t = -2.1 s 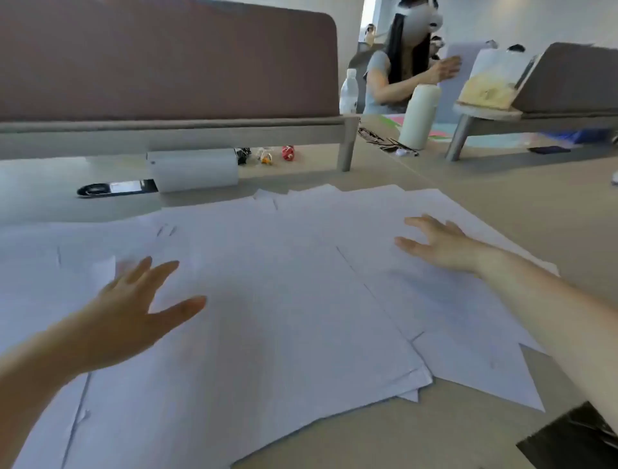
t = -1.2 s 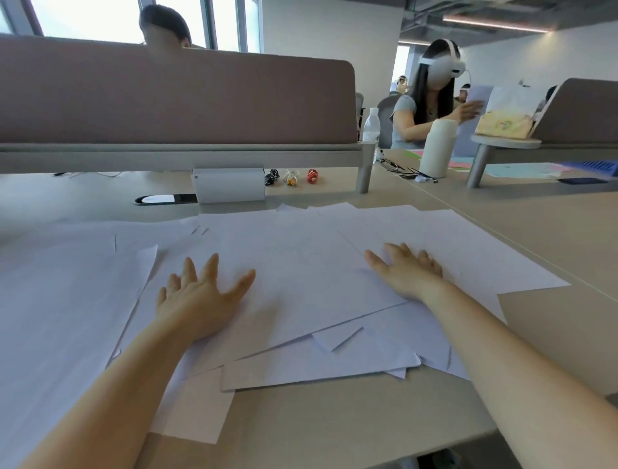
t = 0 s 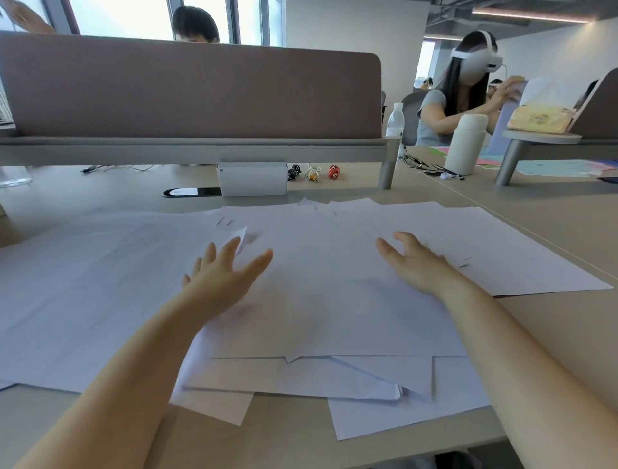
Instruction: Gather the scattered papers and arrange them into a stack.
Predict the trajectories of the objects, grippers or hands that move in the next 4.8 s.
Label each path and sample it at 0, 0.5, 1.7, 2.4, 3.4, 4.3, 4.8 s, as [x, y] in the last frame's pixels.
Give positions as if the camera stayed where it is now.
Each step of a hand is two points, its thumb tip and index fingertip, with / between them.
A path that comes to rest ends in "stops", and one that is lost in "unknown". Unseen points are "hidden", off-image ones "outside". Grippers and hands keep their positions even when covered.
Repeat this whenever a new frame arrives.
stack of white papers: [328, 295] [322, 293] [311, 293] [331, 292] [328, 288] [342, 262] [315, 282]
left hand: [274, 255]/[238, 235] [259, 264]/[218, 241] [241, 260]/[211, 238] [249, 284]/[223, 252] [240, 247]/[212, 242] [219, 269]/[209, 244] [265, 259]/[253, 233]
right hand: [379, 240]/[393, 233] [357, 257]/[379, 234] [365, 243]/[378, 230] [387, 246]/[404, 239] [406, 213]/[403, 227] [404, 253]/[394, 236] [364, 264]/[354, 253]

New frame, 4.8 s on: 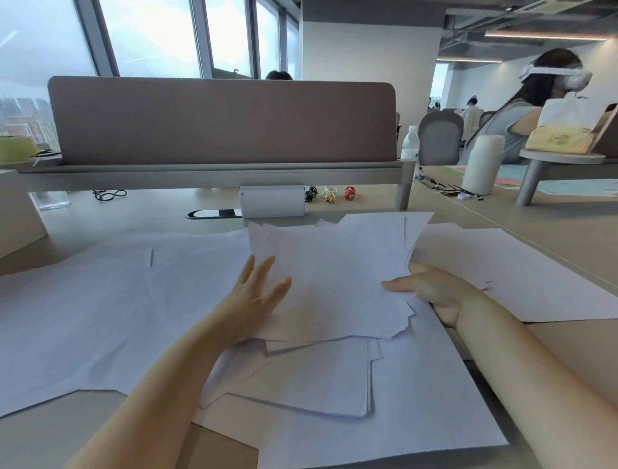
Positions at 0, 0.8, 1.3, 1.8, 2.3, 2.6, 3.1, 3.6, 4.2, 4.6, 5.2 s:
stack of white papers: [333, 305] [328, 295] [325, 299] [319, 293] [316, 114] [309, 126] [311, 140] [303, 186] [302, 190] [305, 205] [314, 203]
left hand: [284, 281]/[273, 255] [262, 270]/[228, 248] [266, 282]/[274, 291] [265, 292]/[271, 281] [260, 145]/[231, 100] [253, 135]/[228, 112] [233, 79]/[226, 73] [237, 110]/[211, 95] [230, 128]/[227, 121] [241, 175]/[234, 156] [262, 250]/[261, 240]
right hand: [382, 287]/[372, 275] [384, 281]/[376, 264] [380, 270]/[367, 276] [378, 283]/[366, 268] [376, 139]/[387, 96] [360, 118]/[375, 95] [375, 90]/[381, 64] [356, 123]/[368, 110] [358, 139]/[358, 130] [360, 185]/[367, 173] [368, 261]/[363, 242]

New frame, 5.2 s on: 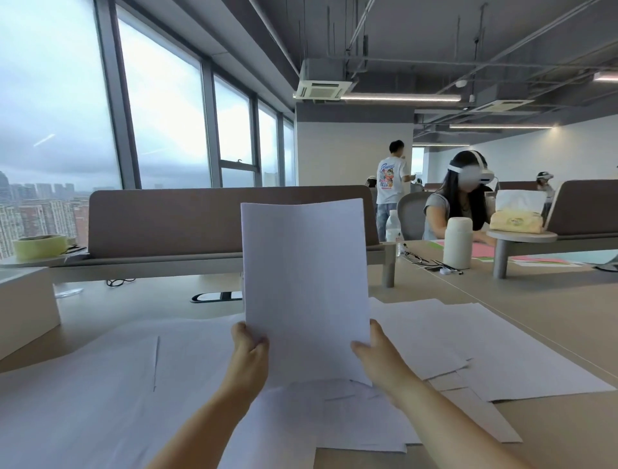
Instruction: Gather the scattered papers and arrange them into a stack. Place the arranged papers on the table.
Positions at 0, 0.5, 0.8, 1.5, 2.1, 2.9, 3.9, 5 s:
stack of white papers: [306, 290] [434, 290] [521, 315] [544, 345] [537, 360] [519, 364] stops
bunch of loose white papers: [435, 348] [435, 348] [392, 364] [387, 359] [365, 359] [338, 366] [312, 377] [305, 375]
left hand: [261, 338]/[260, 328] [367, 322]/[383, 323] [480, 383]/[485, 367] [506, 397]/[460, 368] [473, 390]/[430, 363] [280, 361]/[255, 342] [257, 358]/[239, 354] [257, 364]/[236, 344]
right hand: [354, 343]/[350, 326] [492, 349]/[481, 329] [594, 382]/[582, 362] outside/[615, 383] outside [389, 349]/[413, 333] [384, 323]/[386, 332] [371, 359]/[365, 347]

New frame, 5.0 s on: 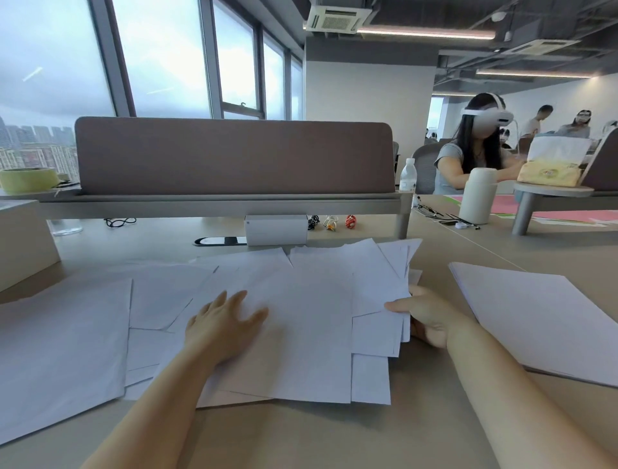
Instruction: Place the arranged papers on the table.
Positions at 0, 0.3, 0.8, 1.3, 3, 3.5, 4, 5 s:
bunch of loose white papers: [314, 319] [312, 321] [311, 322] [323, 321] [367, 262] hidden hidden [334, 347]
left hand: [264, 306]/[241, 286] [245, 301]/[212, 293] [278, 308]/[255, 292] [262, 296]/[255, 279] [243, 314]/[248, 292] [265, 317]/[281, 289] [289, 286]/[292, 294] [250, 297]/[257, 300]
right hand: [384, 307]/[378, 295] [386, 294]/[382, 293] [381, 287]/[376, 285] [374, 312]/[374, 298] unknown

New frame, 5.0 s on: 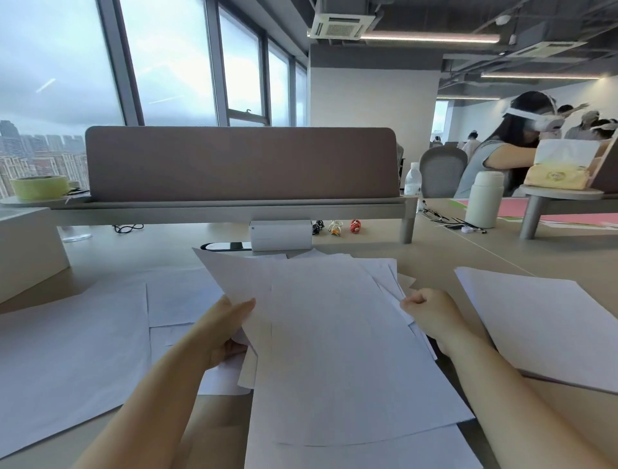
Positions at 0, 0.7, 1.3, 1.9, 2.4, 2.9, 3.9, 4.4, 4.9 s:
bunch of loose white papers: [338, 353] [333, 359] [339, 353] [337, 350] [334, 291] [328, 156] [332, 201] [338, 197] [345, 144]
left hand: [254, 303]/[261, 306] [249, 315]/[256, 323] [271, 307]/[267, 311] [266, 317]/[272, 324] [277, 286]/[263, 254] [265, 176]/[243, 154] [284, 192]/[275, 177] [285, 176]/[284, 167] [283, 114]/[271, 107]
right hand: [404, 303]/[404, 310] [375, 315]/[401, 288] [381, 315]/[378, 314] [374, 314]/[377, 317] [378, 270]/[385, 239] [388, 169]/[399, 152] [385, 191]/[386, 174] [393, 175]/[398, 153] [412, 106]/[424, 82]

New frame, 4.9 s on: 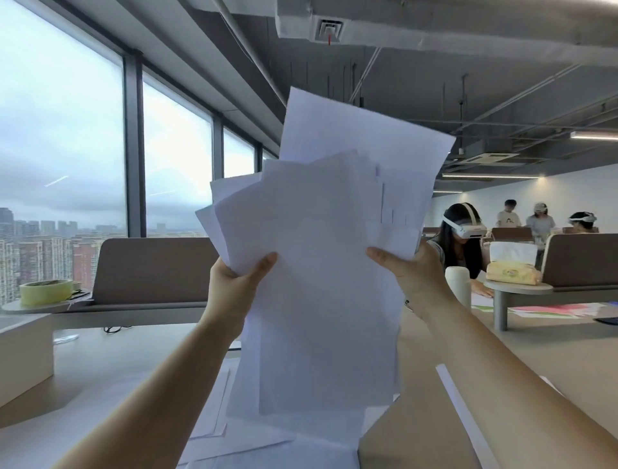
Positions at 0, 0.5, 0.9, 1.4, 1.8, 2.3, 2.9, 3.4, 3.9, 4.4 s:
bunch of loose white papers: [323, 276] [314, 283] [315, 328] [313, 281] [318, 296] [321, 321] [323, 275] [330, 311] [333, 317] [330, 336]
left hand: [277, 255]/[268, 249] [270, 271]/[265, 267] [275, 318]/[267, 310] [256, 261]/[253, 260] [274, 284]/[266, 274] [274, 296]/[270, 288] [276, 268]/[267, 261] [284, 306]/[282, 304] [279, 315]/[280, 317] [232, 399]/[236, 393]
right hand: [369, 250]/[377, 232] [350, 258]/[354, 242] [351, 300]/[355, 285] [360, 271]/[362, 259] [361, 274]/[365, 265] [366, 297]/[369, 285] [368, 266]/[374, 253] [375, 278]/[379, 264] [385, 277]/[389, 263] [384, 280]/[390, 265]

